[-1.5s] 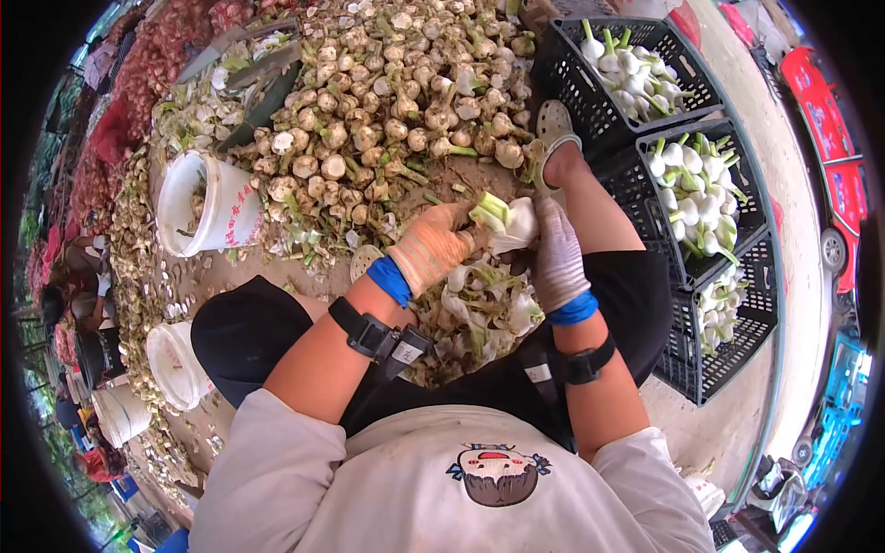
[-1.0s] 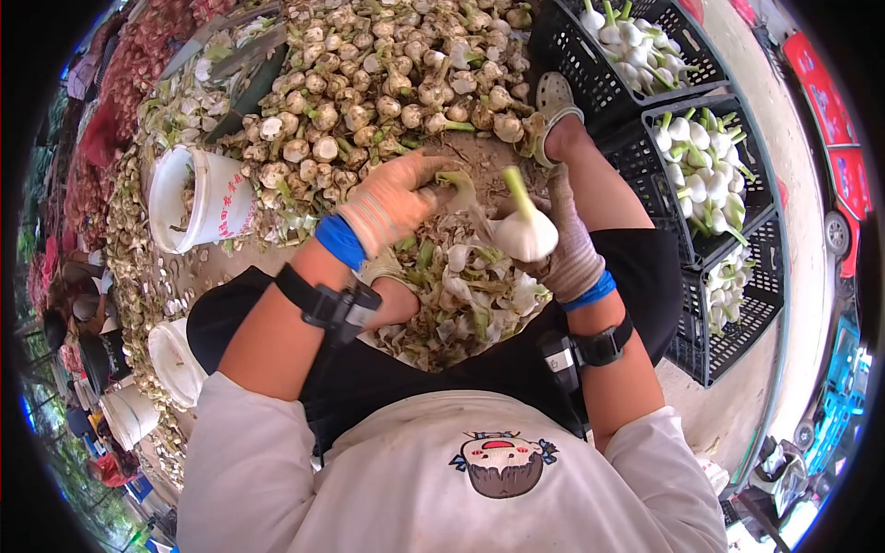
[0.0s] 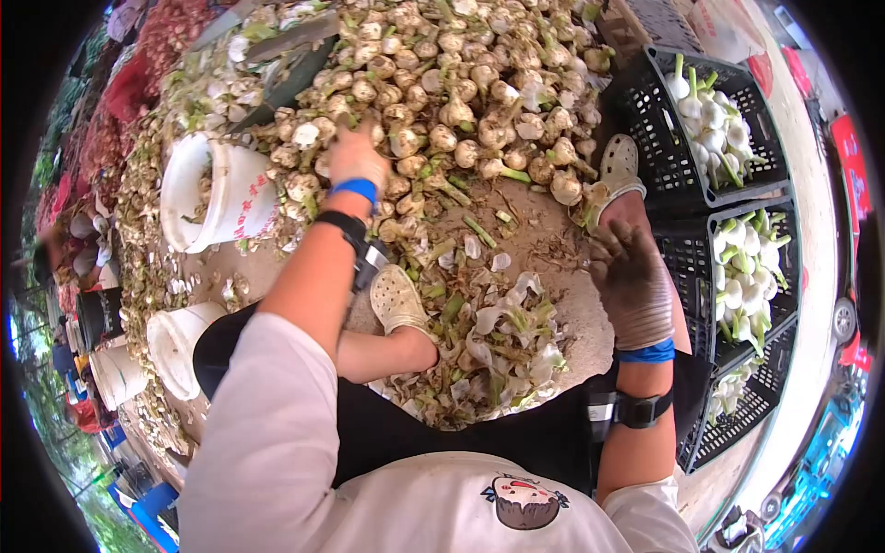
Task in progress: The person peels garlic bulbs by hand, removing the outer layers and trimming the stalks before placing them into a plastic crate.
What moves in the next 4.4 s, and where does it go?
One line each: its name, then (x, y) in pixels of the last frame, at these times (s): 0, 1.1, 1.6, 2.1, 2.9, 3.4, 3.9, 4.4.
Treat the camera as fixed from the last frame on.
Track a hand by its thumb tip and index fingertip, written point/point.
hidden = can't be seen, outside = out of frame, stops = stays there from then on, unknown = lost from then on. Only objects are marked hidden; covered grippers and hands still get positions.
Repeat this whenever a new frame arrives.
garlic bulb with stalk: hidden (579, 313) (554, 329) (564, 318) (533, 346) (538, 288) (545, 297) (525, 318)
left hand: (380, 154)/(366, 134) (549, 350)/(551, 315) (535, 340)/(531, 301) (548, 338)/(534, 296) (522, 322)/(517, 295) (486, 289)/(486, 273) (478, 273)/(464, 227) (494, 323)/(495, 285)
right hand: (642, 230)/(614, 223) (611, 311)/(581, 285) (540, 357)/(576, 303) (608, 300)/(553, 308) (584, 326)/(569, 302) (545, 352)/(544, 306) (551, 325)/(556, 311) (526, 345)/(537, 331)

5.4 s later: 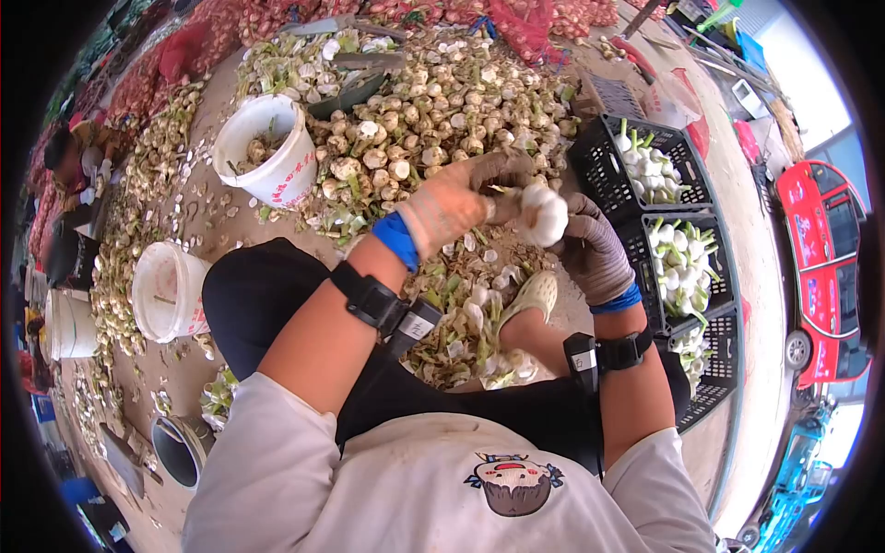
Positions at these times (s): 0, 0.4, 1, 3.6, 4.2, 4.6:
garlic bulb with stalk: (542, 214) (513, 179) hidden hidden hidden hidden
left hand: (517, 217)/(521, 191) (500, 215)/(497, 205) (386, 130)/(373, 126) (524, 276)/(516, 272) (469, 258)/(463, 251) (436, 268)/(437, 262)
right hand: (565, 221)/(558, 205) (533, 186)/(527, 179) (523, 154)/(512, 159) (629, 257)/(615, 244) (604, 226)/(578, 217) (578, 224)/(555, 224)

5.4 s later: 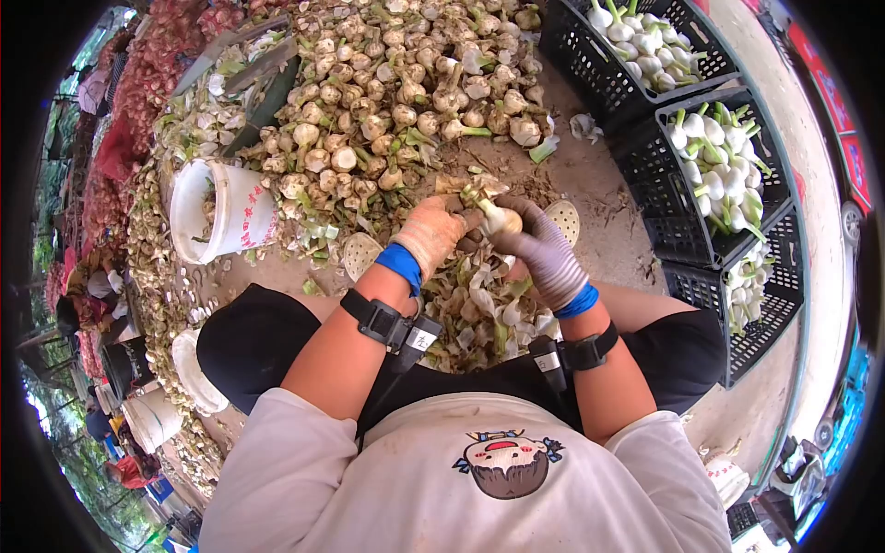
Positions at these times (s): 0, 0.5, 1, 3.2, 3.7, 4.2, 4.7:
garlic bulb with stalk: (501, 221) (525, 236) (531, 218) hidden hidden hidden hidden
garlic bulb with stalk: hidden hidden hidden (505, 229) (502, 214) (510, 222) (613, 60)
left hand: (483, 220)/(480, 215) (464, 217)/(458, 208) (485, 271)/(474, 256) (462, 203)/(474, 195) (480, 213)/(470, 196) (490, 221)/(488, 209) (400, 214)/(392, 188)
right hand: (502, 232)/(499, 203) (550, 196)/(513, 215) (543, 197)/(526, 198) (523, 203)/(500, 212) (509, 194)/(508, 198) (521, 193)/(516, 198) (617, 102)/(587, 85)

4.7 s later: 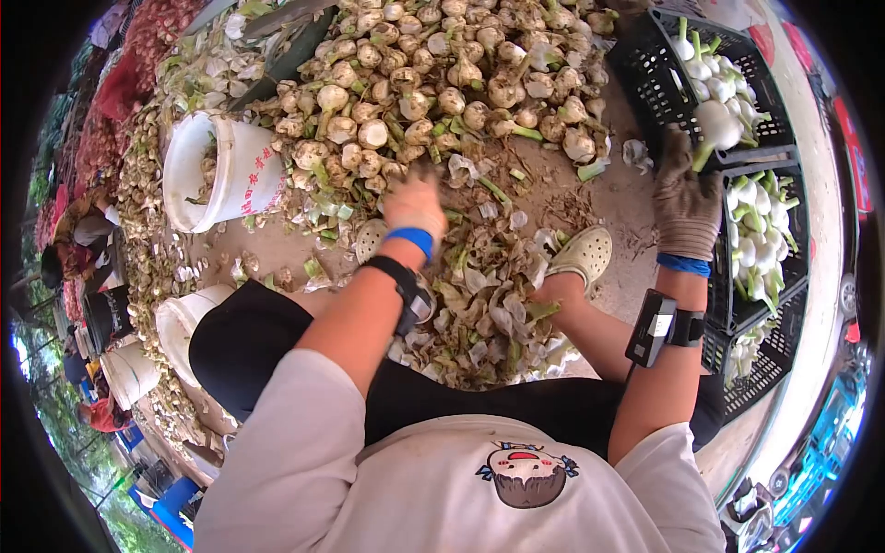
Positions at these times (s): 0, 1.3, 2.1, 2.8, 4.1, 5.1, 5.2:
garlic bulb with stalk: hidden (545, 288) (581, 295) (721, 274) hidden hidden hidden
garlic bulb with stalk: hidden hidden hidden hidden (554, 277) (566, 298) (552, 288)
left hand: (434, 215)/(429, 182) (536, 280)/(525, 254) (519, 260)/(519, 242) (409, 172)/(387, 142) (537, 253)/(532, 241) (504, 234)/(511, 219) (510, 245)/(517, 231)
right hand: (704, 167)/(682, 140) (539, 302)/(551, 248) (615, 276)/(591, 258) (728, 272)/(716, 253) (548, 295)/(561, 250) (589, 275)/(561, 256) (602, 253)/(551, 251)

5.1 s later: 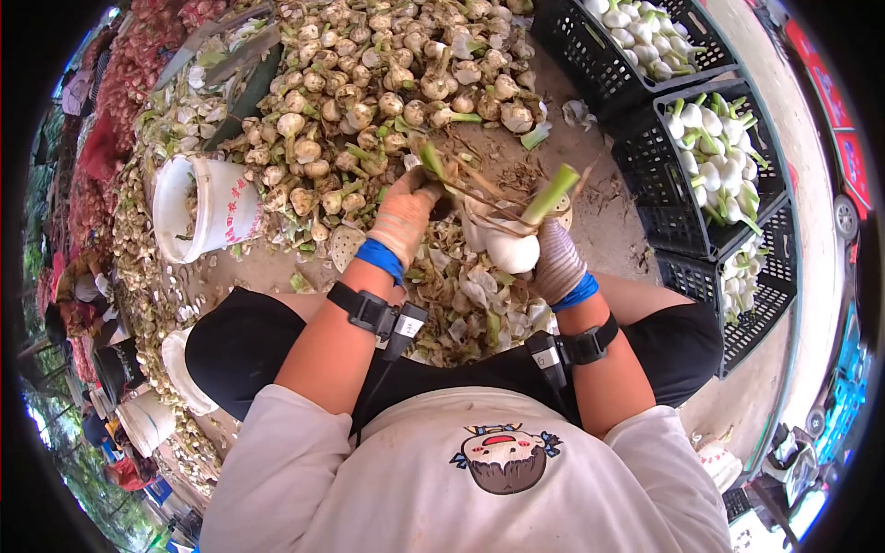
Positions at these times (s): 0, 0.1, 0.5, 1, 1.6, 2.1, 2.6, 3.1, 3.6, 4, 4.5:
garlic bulb with stalk: (513, 246) (494, 237) (457, 210) (465, 197) (651, 17) hidden hidden hidden hidden hidden hidden
garlic bulb with stalk: hidden hidden hidden (407, 205) (440, 206) (467, 207) (479, 229) (495, 209) (497, 224) (501, 209) hidden
left hand: (444, 201)/(449, 188) (444, 206)/(449, 192) (418, 192)/(421, 165) (300, 138)/(320, 117) (415, 215)/(427, 200) (464, 206)/(453, 175) (468, 216)/(466, 210) (469, 210)/(460, 201) (435, 193)/(439, 182) (466, 269)/(460, 235) (400, 158)/(394, 146)
right hand: (521, 212)/(497, 207) (531, 192)/(489, 206) (500, 241)/(487, 240) (510, 227)/(507, 204) (598, 110)/(576, 117) (461, 228)/(475, 178) (478, 254)/(479, 201) (497, 215)/(478, 210) (513, 194)/(486, 215) (515, 179)/(497, 185) (530, 184)/(541, 152)

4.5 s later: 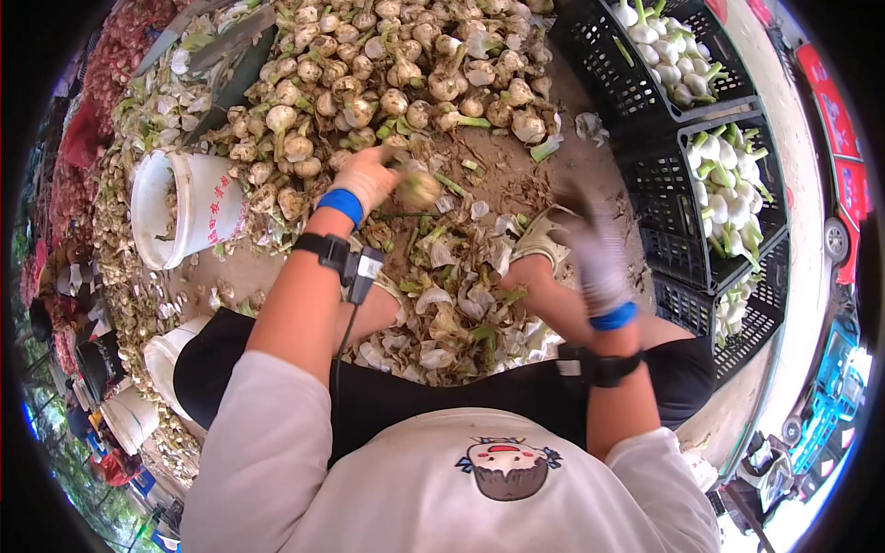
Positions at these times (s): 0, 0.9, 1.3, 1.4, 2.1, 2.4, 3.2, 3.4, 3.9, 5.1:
garlic bulb with stalk: (415, 189) (540, 275) (528, 268) (536, 241) hidden hidden hidden hidden hidden hidden
garlic bulb with stalk: hidden hidden hidden hidden hidden (434, 226) (513, 292) (521, 287) (531, 197) hidden
garlic bulb with stalk: (347, 208) (347, 208) (347, 208) (347, 208) (347, 208) (347, 208) (347, 208) (347, 208) (347, 208) (486, 244)
left hand: (406, 170)/(398, 154) (524, 285)/(532, 257) (479, 259)/(484, 235) (488, 263)/(497, 252) (302, 210)/(300, 192) (423, 237)/(426, 192) (481, 316)/(495, 280) (430, 238)/(437, 219) (464, 308)/(473, 300) (476, 258)/(463, 234)
right hand: (557, 226)/(568, 185) (573, 238)/(556, 219) (535, 226)/(517, 227) (550, 214)/(527, 211) (514, 172)/(490, 178) (418, 258)/(444, 189) (545, 248)/(522, 235) (565, 233)/(503, 249) (576, 169)/(535, 158) (476, 281)/(492, 226)

